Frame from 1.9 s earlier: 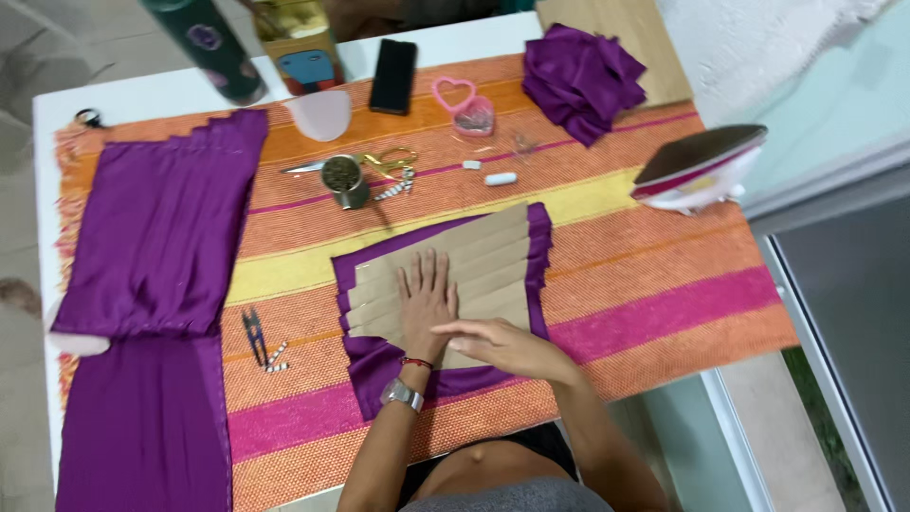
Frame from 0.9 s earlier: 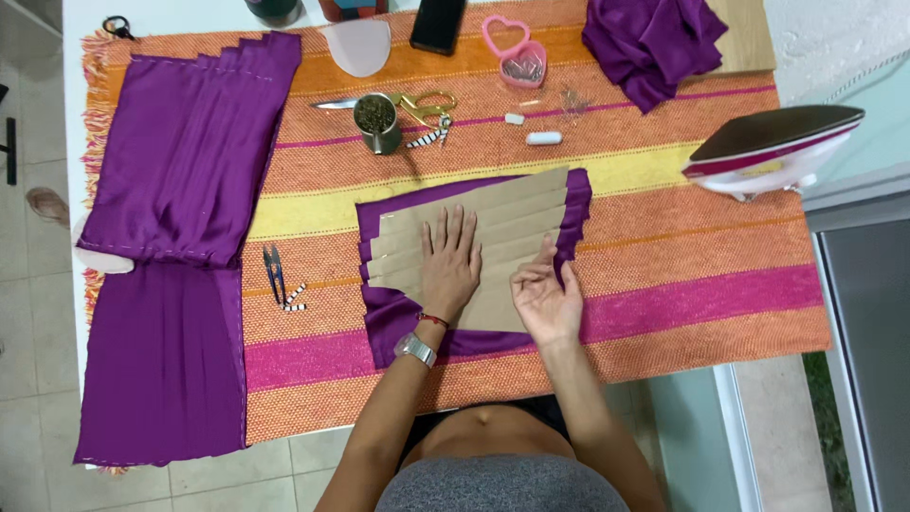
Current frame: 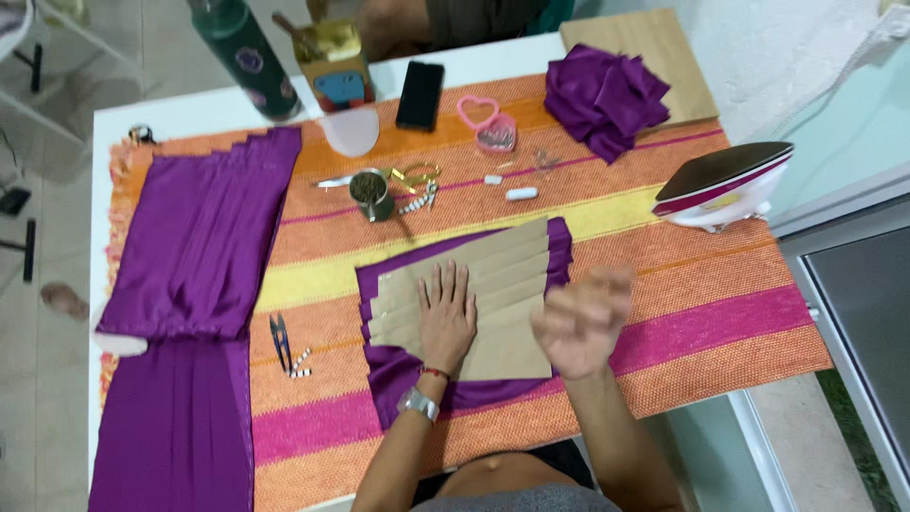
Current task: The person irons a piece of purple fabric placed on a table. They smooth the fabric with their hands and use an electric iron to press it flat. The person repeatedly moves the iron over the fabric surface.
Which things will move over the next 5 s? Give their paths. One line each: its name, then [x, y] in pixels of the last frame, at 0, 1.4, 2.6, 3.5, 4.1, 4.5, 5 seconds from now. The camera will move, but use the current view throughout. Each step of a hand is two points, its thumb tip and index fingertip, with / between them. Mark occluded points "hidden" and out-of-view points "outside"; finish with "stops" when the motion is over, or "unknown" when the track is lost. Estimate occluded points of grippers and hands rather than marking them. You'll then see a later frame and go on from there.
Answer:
left hand: [474, 297]/[466, 268] [471, 309]/[467, 273] [475, 296]/[467, 267] [475, 299]/[467, 268] [476, 297]/[467, 268] [474, 303]/[464, 271] [428, 321]/[418, 290]
right hand: [629, 288]/[630, 284] [422, 318]/[417, 289] [490, 260]/[489, 231] [517, 242]/[517, 215] [518, 239]/[521, 214] [489, 280]/[489, 249] [491, 280]/[490, 249]

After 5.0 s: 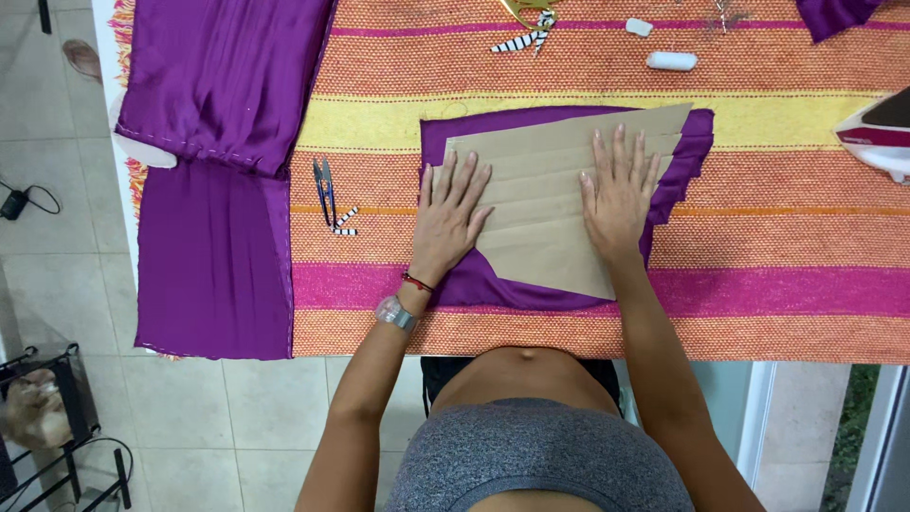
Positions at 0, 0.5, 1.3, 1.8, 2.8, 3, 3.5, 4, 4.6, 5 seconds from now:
white and magenta electric iron: [884, 138] [884, 138] [884, 138] [884, 138] [884, 138] [884, 138] [884, 138] [884, 138] outside [790, 224]
left hand: [495, 207]/[492, 166] [476, 202]/[468, 162] [473, 200]/[468, 160] [473, 200]/[468, 161] [601, 212]/[605, 168] [608, 204]/[608, 162] stops
right hand: [583, 174]/[596, 132] [612, 162]/[627, 123] [559, 181]/[568, 143] [543, 197]/[552, 155] [630, 171]/[658, 127] [624, 174]/[648, 132] [702, 179]/[726, 144] [907, 229]/outside outside [813, 221]/[834, 226]

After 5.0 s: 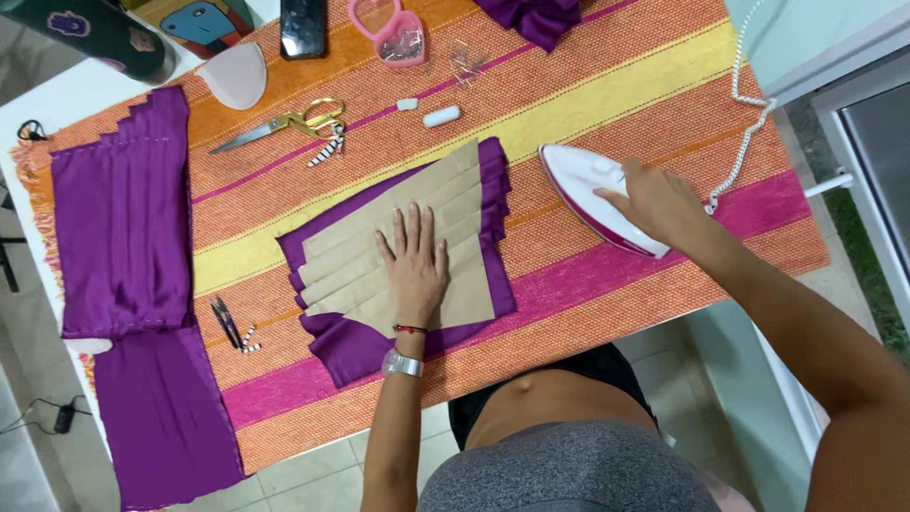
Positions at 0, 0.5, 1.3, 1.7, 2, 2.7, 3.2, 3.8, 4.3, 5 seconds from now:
white and magenta electric iron: [604, 196] [622, 160] [600, 239] [718, 159] [584, 192] [612, 165] [663, 189] [695, 159] stops
right hand: [600, 191]/[628, 185] [609, 137]/[636, 129] [585, 235]/[608, 223] [708, 119]/[743, 122] [569, 181]/[596, 176] [596, 143]/[626, 140] [649, 172]/[673, 168] [540, 182]/[560, 135] [539, 181]/[557, 137] [684, 137]/[724, 105]

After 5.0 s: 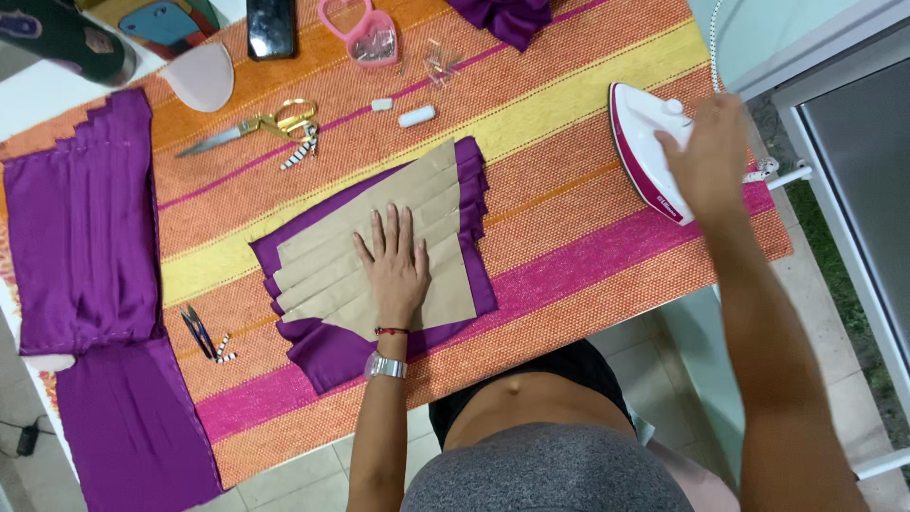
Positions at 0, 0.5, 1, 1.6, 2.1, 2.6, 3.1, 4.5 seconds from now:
right hand: [654, 132]/[690, 101] [672, 174]/[687, 97] [646, 162]/[692, 87] [592, 191]/[612, 138] [387, 273]/[386, 227] [403, 228]/[409, 188] [420, 209]/[426, 172] [428, 199]/[441, 158]

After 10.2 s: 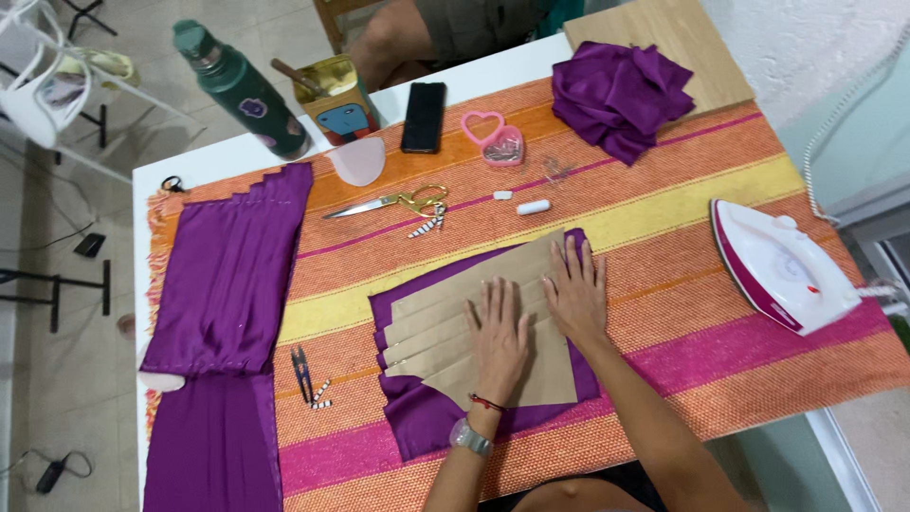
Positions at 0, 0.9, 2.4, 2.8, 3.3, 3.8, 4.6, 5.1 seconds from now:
left hand: [529, 314]/[514, 281] [556, 305]/[538, 274] [547, 304]/[537, 275] stops

